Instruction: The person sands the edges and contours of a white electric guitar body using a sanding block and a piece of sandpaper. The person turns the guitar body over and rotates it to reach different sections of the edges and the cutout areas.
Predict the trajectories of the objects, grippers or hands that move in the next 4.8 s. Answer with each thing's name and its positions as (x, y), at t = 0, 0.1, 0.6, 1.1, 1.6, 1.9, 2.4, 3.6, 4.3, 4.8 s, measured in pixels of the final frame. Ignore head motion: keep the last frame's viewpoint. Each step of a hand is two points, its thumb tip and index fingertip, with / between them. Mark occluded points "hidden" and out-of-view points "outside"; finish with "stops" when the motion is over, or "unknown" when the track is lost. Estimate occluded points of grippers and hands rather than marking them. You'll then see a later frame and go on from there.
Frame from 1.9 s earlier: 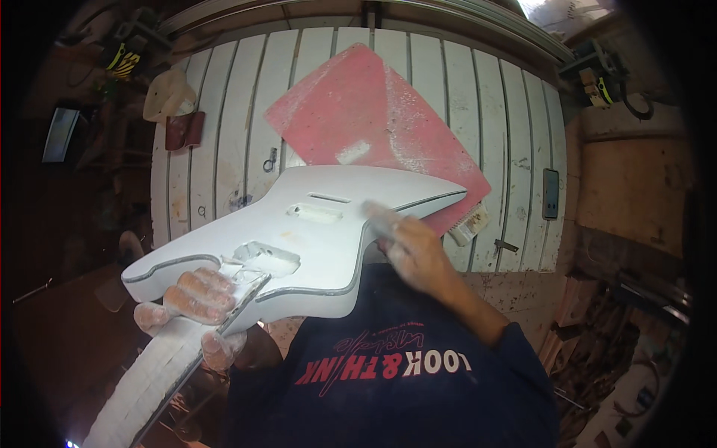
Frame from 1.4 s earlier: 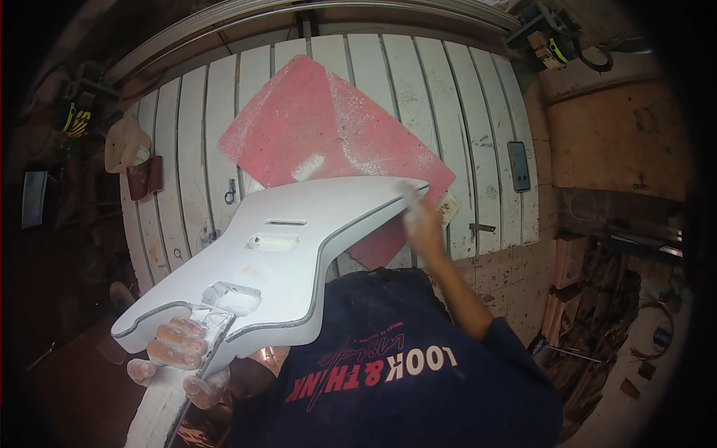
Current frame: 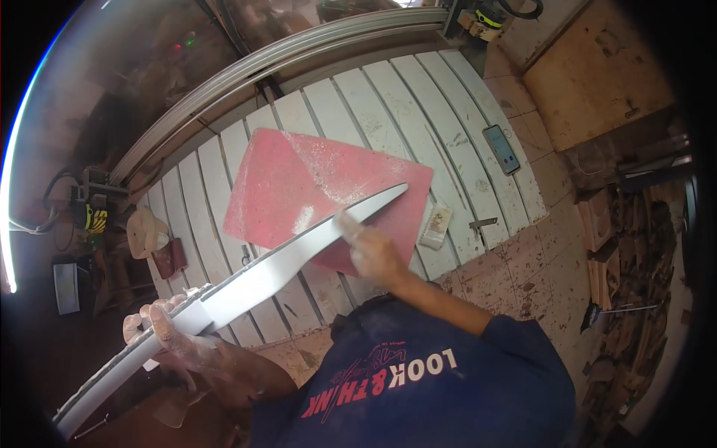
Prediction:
white electric guitar: (247, 287) (245, 277) (247, 272) (250, 278) (249, 285) (243, 280) (243, 277) (257, 279) (251, 274) (230, 330)
piece of sandpaper: (343, 223) (386, 194) (410, 181) (369, 195) (326, 225) (363, 194) (312, 230) (336, 204) (396, 163) (271, 272)
left hand: (154, 305)/(137, 313) (151, 293)/(134, 303) (155, 288)/(139, 304) (157, 298)/(148, 312) (158, 312)/(153, 324) (154, 303)/(148, 316) (156, 301)/(144, 315) (161, 303)/(150, 317) (107, 318)/(103, 319) (95, 394)/(80, 367)
right hand: (397, 212)/(389, 186) (397, 210)/(387, 183) (400, 203)/(392, 179) (370, 223)/(357, 194) (362, 238)/(339, 211) (372, 218)/(355, 192) (351, 242)/(326, 214) (365, 216)/(345, 188) (396, 174)/(386, 154) (322, 293)/(273, 269)

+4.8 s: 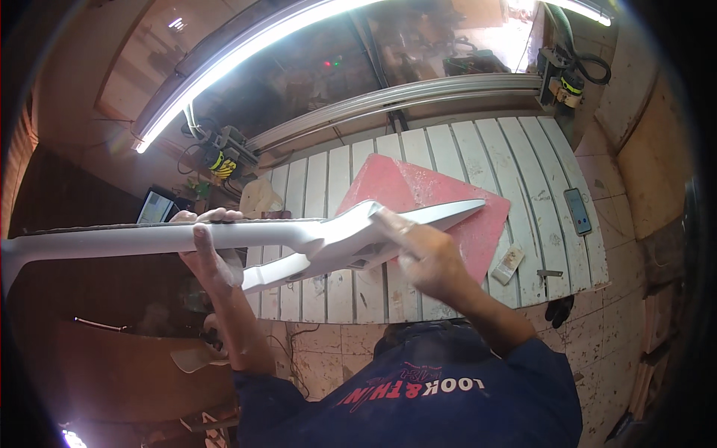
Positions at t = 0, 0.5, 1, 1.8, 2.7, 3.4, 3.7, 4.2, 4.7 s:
white electric guitar: (336, 240) (313, 237) (310, 238) (317, 240) (332, 234) (319, 231) (319, 228) (313, 229) (313, 231)
piece of sandpaper: (381, 217) (337, 240) (339, 241) (346, 245) (370, 212) (348, 239) (356, 235) (335, 244) (344, 237)
left hand: (196, 225)/(192, 210) (276, 222)/(268, 225) (276, 227)/(264, 229) (282, 235)/(266, 235) (288, 201)/(269, 209) (286, 199)/(271, 206) (287, 198)/(272, 202) (288, 212)/(269, 210) (290, 220)/(273, 215)
right hand: (409, 250)/(385, 212) (346, 283)/(338, 238) (345, 283)/(342, 235) (352, 288)/(349, 243) (382, 263)/(371, 227) (366, 261)/(353, 224) (372, 261)/(357, 221) (356, 275)/(339, 234) (356, 275)/(344, 232)

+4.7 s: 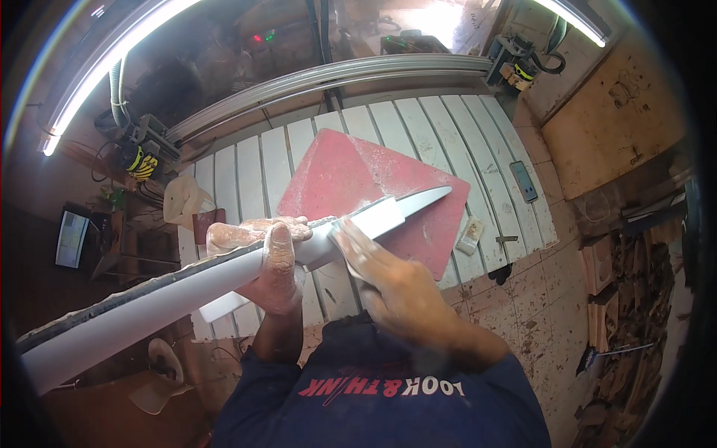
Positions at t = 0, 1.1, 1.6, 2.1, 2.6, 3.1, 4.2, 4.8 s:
white electric guitar: (320, 241) (338, 226) (346, 223) (347, 220) (347, 218) (327, 227) (329, 227) (338, 225)
piece of sandpaper: (342, 240) (374, 231) (383, 222) (392, 208) (377, 211) (330, 225) (337, 236) (369, 231)
left hand: (286, 231)/(254, 226) (276, 205)/(249, 214) (271, 199)/(242, 211) (265, 194)/(242, 209) (258, 198)/(240, 212) (259, 203)/(241, 213) (261, 207)/(249, 221) (259, 201)/(243, 211)
right hand: (364, 283)/(342, 234) (395, 251)/(379, 210) (407, 256)/(387, 209) (405, 246)/(396, 201) (396, 247)/(385, 202) (357, 271)/(340, 221) (368, 265)/(348, 223) (396, 237)/(381, 203)

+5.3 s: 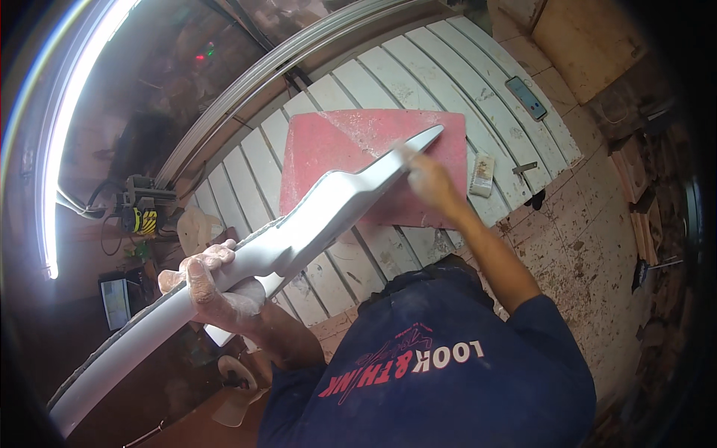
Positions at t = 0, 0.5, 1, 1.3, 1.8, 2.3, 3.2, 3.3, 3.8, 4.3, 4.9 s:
white electric guitar: (308, 224) (312, 206) (305, 209) (305, 217) (306, 211) (305, 215) (299, 228) (300, 230) (299, 230) (271, 244) (258, 247)
piece of sandpaper: (402, 155) (437, 130) (400, 150) (359, 180) (417, 141) (375, 176) (370, 208) (363, 223) (430, 158) (276, 221) (269, 216)
left hand: (194, 261)/(191, 274) (178, 253)/(177, 265) (170, 258)/(167, 268) (172, 276)/(175, 283) (175, 269)/(172, 271) (176, 270)/(172, 278) (229, 215)/(216, 226) (228, 219)/(215, 228) (227, 220)/(211, 228) (238, 218)/(219, 225) (263, 247)/(222, 234)
right hand: (413, 177)/(395, 149) (436, 150)/(422, 131) (413, 168)/(396, 148) (393, 205)/(364, 176) (419, 167)/(402, 143) (408, 180)/(386, 154) (389, 203)/(374, 152) (385, 219)/(355, 164) (443, 159)/(430, 147) (310, 243)/(274, 211) (304, 238)/(265, 210)

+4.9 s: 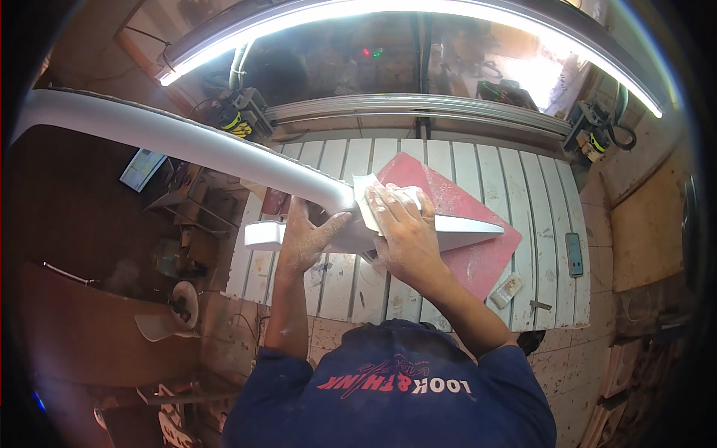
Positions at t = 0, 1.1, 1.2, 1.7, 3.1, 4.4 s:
white electric guitar: (345, 213) (366, 237) (373, 238) (384, 243) (365, 229) (399, 226)
piece of sandpaper: (370, 199) (477, 245) (455, 227) (333, 190) (366, 175) (356, 251)
off-white sanding block: (506, 290) (506, 290) (506, 290) (506, 290) hidden (360, 279)
left hand: (351, 215)/(325, 183) (320, 231)/(316, 209) (312, 235)/(321, 212) (314, 237)/(319, 192) (360, 221)/(336, 152) (336, 241)/(332, 216)
right hand: (378, 233)/(372, 193) (489, 260)/(487, 241) (467, 244)/(471, 223) (465, 228)/(473, 213) (364, 185)/(366, 157) (380, 299)/(366, 225)

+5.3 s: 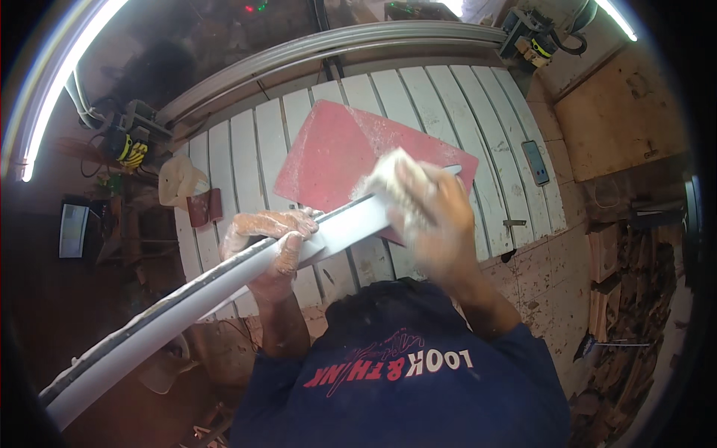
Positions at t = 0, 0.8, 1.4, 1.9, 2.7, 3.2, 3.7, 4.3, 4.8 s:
piece of sandpaper: (381, 181) (347, 223) (349, 221) (347, 228) (348, 228) (373, 183) (390, 176) (371, 202) (377, 191)
off-white sanding block: (401, 179) (371, 225) (371, 225) (371, 231) (373, 229) (396, 178) (411, 172) (392, 209) (398, 190)
left hand: (294, 237)/(277, 232) (305, 217)/(300, 209) (310, 222)/(293, 215) (309, 221)/(294, 218) (311, 225)/(294, 224) (309, 221)/(291, 218) (313, 231)/(291, 232) (315, 229)/(296, 231) (317, 233)/(297, 235)
right hand: (395, 231)/(398, 188) (358, 262)/(349, 215) (351, 260)/(346, 212) (354, 261)/(348, 216) (358, 267)/(350, 219) (383, 235)/(366, 194) (403, 226)/(386, 181) (392, 239)/(375, 196) (401, 230)/(388, 180)

